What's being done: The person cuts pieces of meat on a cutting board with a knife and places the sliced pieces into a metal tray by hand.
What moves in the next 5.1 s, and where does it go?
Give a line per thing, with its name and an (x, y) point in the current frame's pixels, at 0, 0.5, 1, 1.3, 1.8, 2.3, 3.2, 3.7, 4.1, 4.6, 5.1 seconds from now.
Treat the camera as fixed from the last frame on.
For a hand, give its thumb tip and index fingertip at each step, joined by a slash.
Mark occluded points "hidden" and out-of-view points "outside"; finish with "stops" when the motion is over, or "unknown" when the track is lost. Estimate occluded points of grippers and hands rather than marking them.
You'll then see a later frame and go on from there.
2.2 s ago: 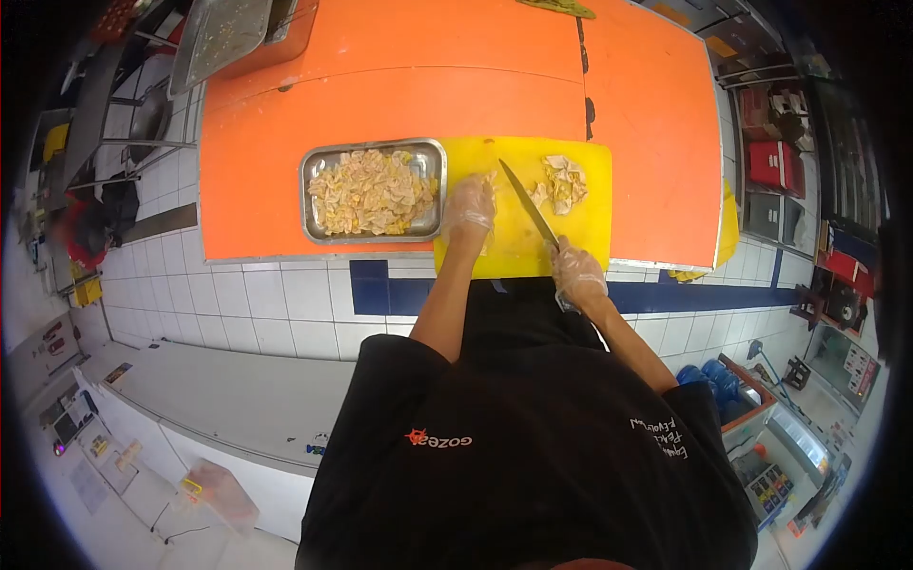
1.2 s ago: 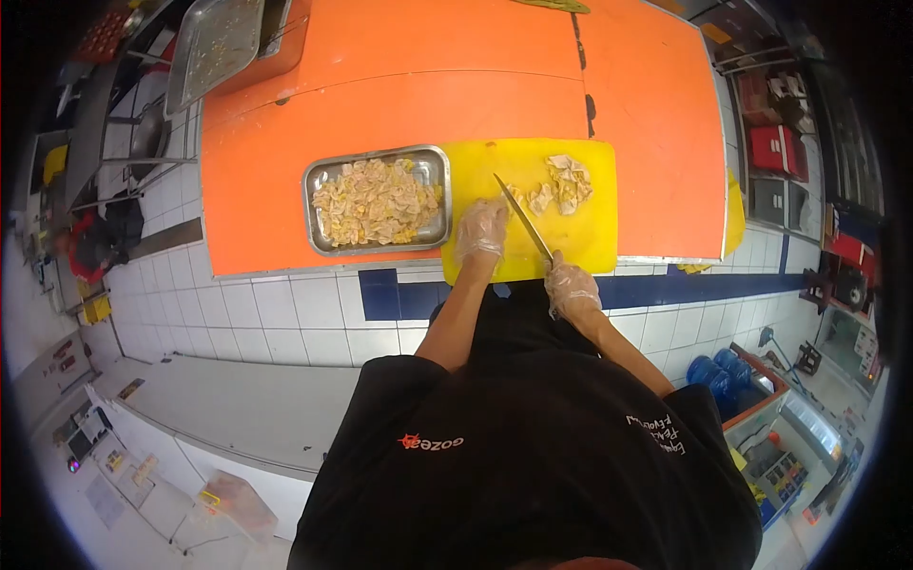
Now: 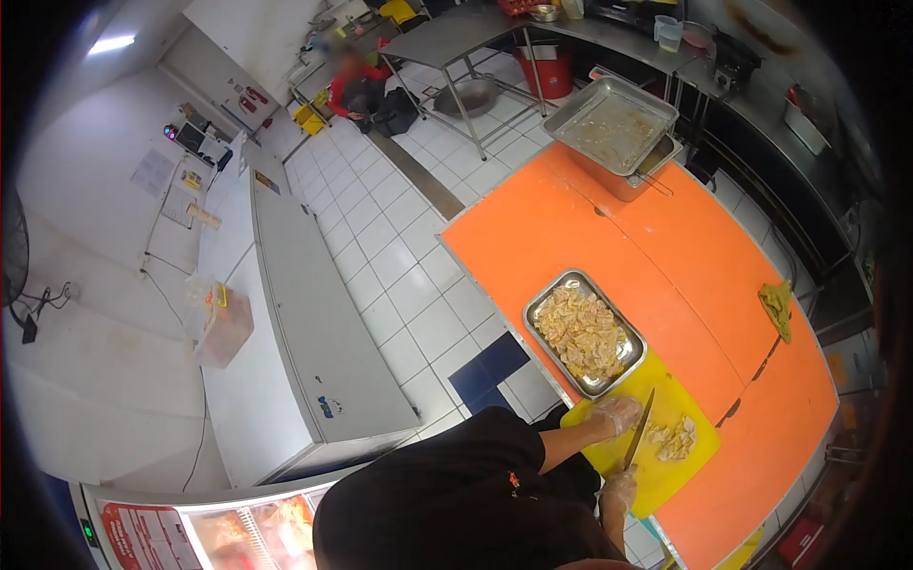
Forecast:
large knife with yellow handle: (635, 440) (640, 430) (645, 419) (652, 404) (655, 401) (650, 412) (636, 446) (640, 412) (627, 443) (616, 463) (643, 494)
bunch of pale meat slices: (638, 419) (644, 418) (644, 425) (644, 420) (641, 419) (638, 418) (631, 415) (651, 431) (652, 435) (651, 436) (648, 443)
left hand: (632, 415)/(631, 418) (632, 411)/(637, 409) (632, 413)/(630, 414) (635, 416)/(631, 415) (630, 414)/(627, 412) (638, 418)/(633, 415) (628, 416)/(625, 409) (631, 427)/(624, 419) (622, 422)/(618, 419) (629, 416)/(629, 408) (635, 456)/(646, 448)
right hand: (620, 467)/(624, 469) (622, 459)/(630, 462) (628, 447)/(637, 448) (635, 437)/(645, 434) (632, 428)/(632, 428) (634, 436)/(642, 440) (624, 471)/(625, 476) (628, 430)/(634, 426) (610, 467)/(616, 465) (597, 486)/(601, 483) (624, 507)/(615, 511)

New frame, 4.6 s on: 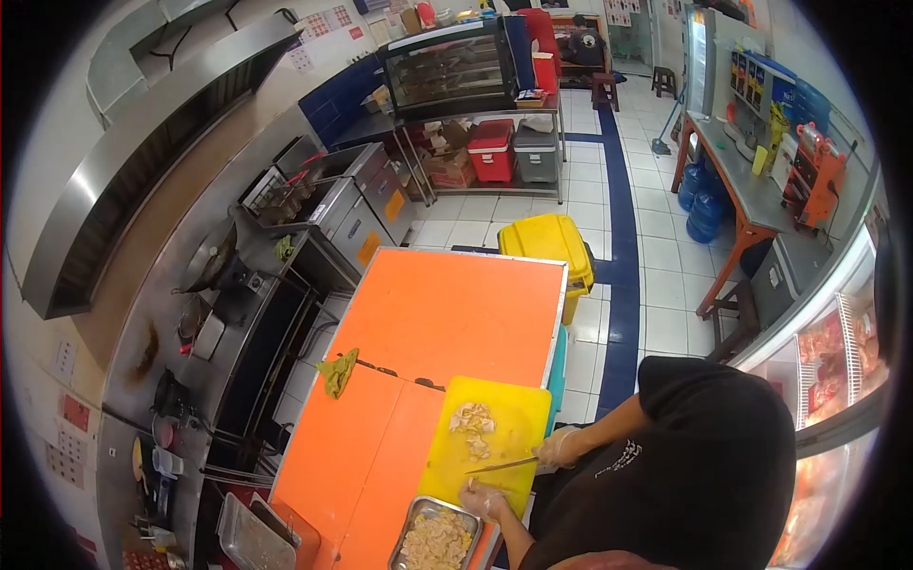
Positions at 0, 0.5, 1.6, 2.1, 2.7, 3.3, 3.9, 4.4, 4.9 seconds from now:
large knife with yellow handle: (515, 463) (516, 433) (513, 428) (523, 423) (522, 429) (503, 437) (503, 432) (503, 426) (515, 415)
bunch of pale meat slices: (478, 450) (486, 446) (471, 450) (479, 452) (474, 445) (410, 490) (431, 530) hidden hidden
left hand: (473, 482)/(468, 484) (500, 452)/(489, 447) (474, 451)/(471, 448) (487, 453)/(484, 448) (484, 446)/(482, 441) (408, 495)/(402, 488) (472, 485)/(456, 481) (434, 516)/(429, 512) (481, 437)/(475, 423)
right hand: (542, 463)/(541, 457) (534, 441)/(548, 437) (535, 436)/(545, 433) (556, 441)/(553, 439) (540, 438)/(553, 436) (522, 443)/(528, 441) (517, 440)/(522, 431) (520, 434)/(527, 423) (532, 426)/(541, 422)

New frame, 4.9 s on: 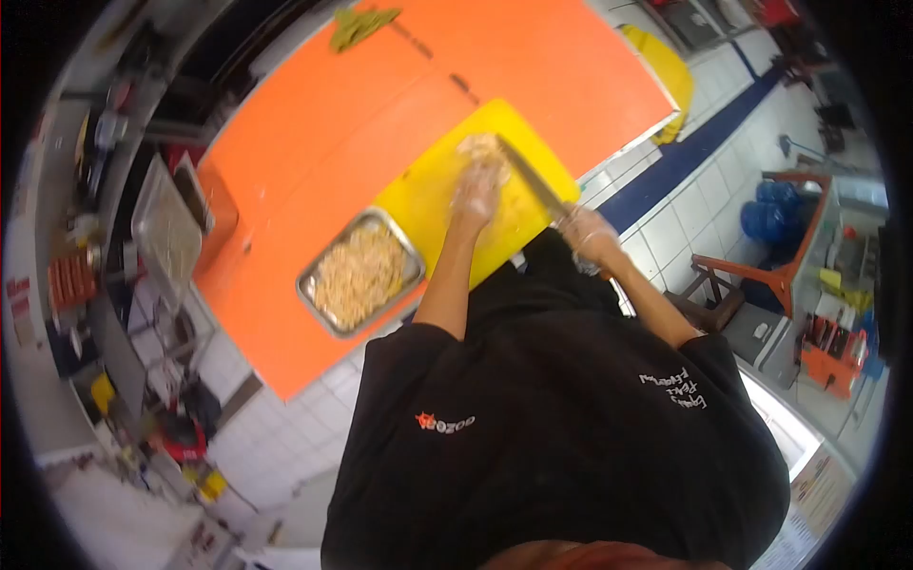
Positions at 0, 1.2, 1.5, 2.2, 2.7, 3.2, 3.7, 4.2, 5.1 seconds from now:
large knife with yellow handle: (542, 191) (549, 222) (572, 239) (600, 293) (582, 261) (537, 224) (526, 214) (536, 218) (521, 230)
long strip of pale meat: hidden (481, 184) (471, 187) (490, 203) (494, 205) (475, 178) (472, 182) (476, 171) (478, 193)
left hand: (488, 184)/(492, 165) (481, 182)/(479, 189) (480, 174)/(477, 165) (491, 199)/(489, 187) (510, 203)/(503, 197) (475, 181)/(470, 180) (479, 185)/(471, 177) (486, 177)/(480, 168) (477, 201)/(460, 199)
right hand: (553, 218)/(558, 219) (561, 254)/(566, 258) (578, 270)/(576, 268) (599, 308)/(584, 315) (582, 283)/(569, 288) (536, 241)/(536, 252) (525, 237)/(530, 241) (537, 242)/(539, 255) (523, 252)/(528, 258)

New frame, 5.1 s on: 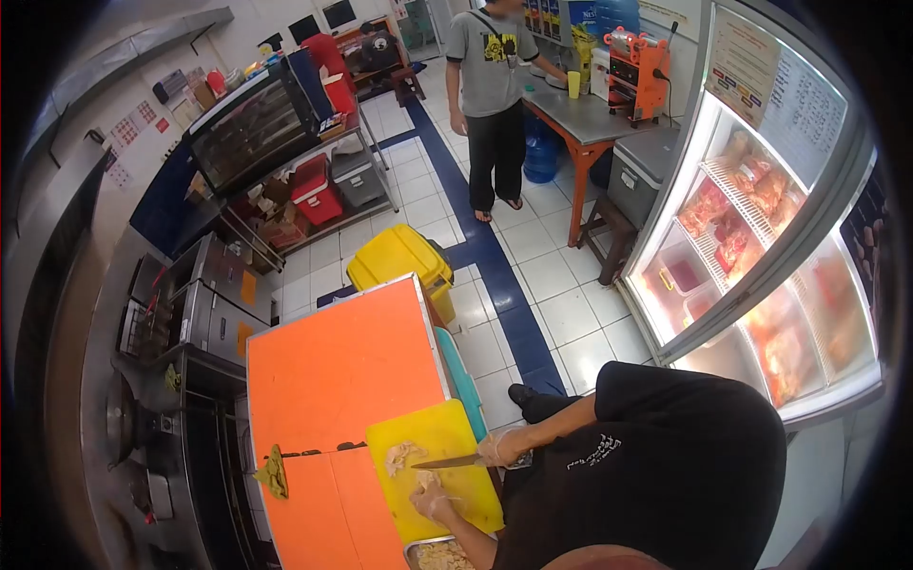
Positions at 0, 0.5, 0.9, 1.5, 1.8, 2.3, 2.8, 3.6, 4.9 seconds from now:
large knife with yellow handle: (461, 462) (465, 452) (460, 451) (457, 451) (453, 451) (440, 442) (448, 444) (418, 485) (462, 461)
long strip of pale meat: (425, 477) (412, 488) (408, 491) (401, 491) (405, 492) (390, 480) (421, 477) (407, 476) (411, 470)
left hand: (430, 481)/(424, 491) (417, 480)/(412, 484) (407, 493)/(404, 496) (400, 497)/(395, 498) (415, 497)/(409, 494) (406, 483)/(381, 479) (439, 495)/(431, 493) (429, 497)/(426, 496) (428, 493)/(427, 494)
right hand: (476, 467)/(488, 460) (488, 449)/(490, 440) (482, 446)/(489, 438) (478, 445)/(487, 436) (476, 443)/(485, 434) (458, 446)/(466, 437) (472, 443)/(477, 435) (445, 478)/(444, 473) (496, 453)/(488, 449)

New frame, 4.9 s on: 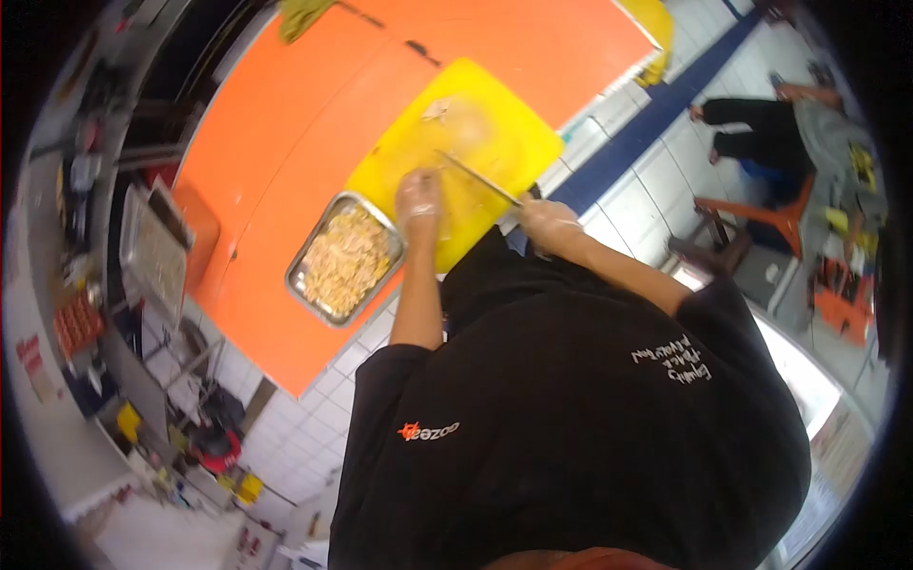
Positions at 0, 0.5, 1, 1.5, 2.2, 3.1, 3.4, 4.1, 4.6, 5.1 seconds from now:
large knife with yellow handle: (495, 187) (485, 178) (478, 174) (447, 151) (403, 165) (510, 187) (515, 178) (546, 186) (540, 129) (583, 204)
left hand: (435, 171)/(430, 171) (434, 186)/(432, 179) (435, 186)/(432, 182) (434, 190)/(429, 187) (436, 199)/(433, 201) (460, 182)/(459, 169) (399, 199)/(389, 184) (486, 135)/(479, 121) (789, 287)/(801, 275) (778, 444)/(787, 444)
right hand: (528, 222)/(526, 210) (518, 205)/(520, 197) (508, 197)/(514, 193) (470, 169)/(484, 163) (438, 190)/(439, 180) (526, 222)/(531, 222) (525, 212)/(529, 213) (552, 220)/(553, 221) (571, 231)/(568, 221) (590, 232)/(582, 225)

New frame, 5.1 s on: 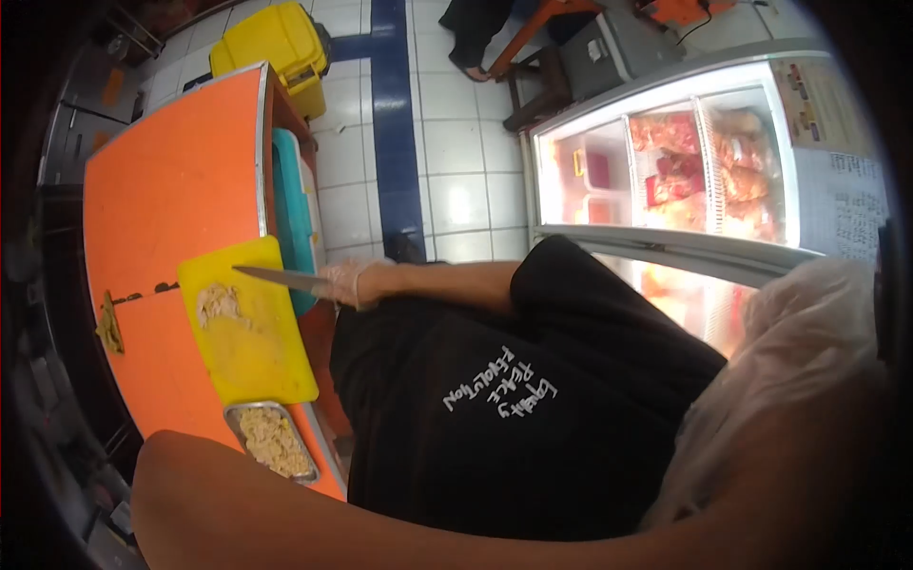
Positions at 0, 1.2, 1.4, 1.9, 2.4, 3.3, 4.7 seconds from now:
large knife with yellow handle: (297, 281) (284, 270) (287, 276) (297, 280) (297, 281) (291, 268) (548, 270)
left hand: (683, 331)/(717, 298) (323, 386)/(270, 331) (324, 354)/(279, 299) (446, 342)/(420, 269) outside (220, 301)/(222, 300) (247, 295)/(253, 290)
right hand: (319, 293)/(324, 285) (309, 285)/(319, 265) (315, 292)/(320, 270) (327, 292)/(319, 260) (324, 291)/(331, 278) (309, 286)/(327, 275) (547, 284)/(548, 292)

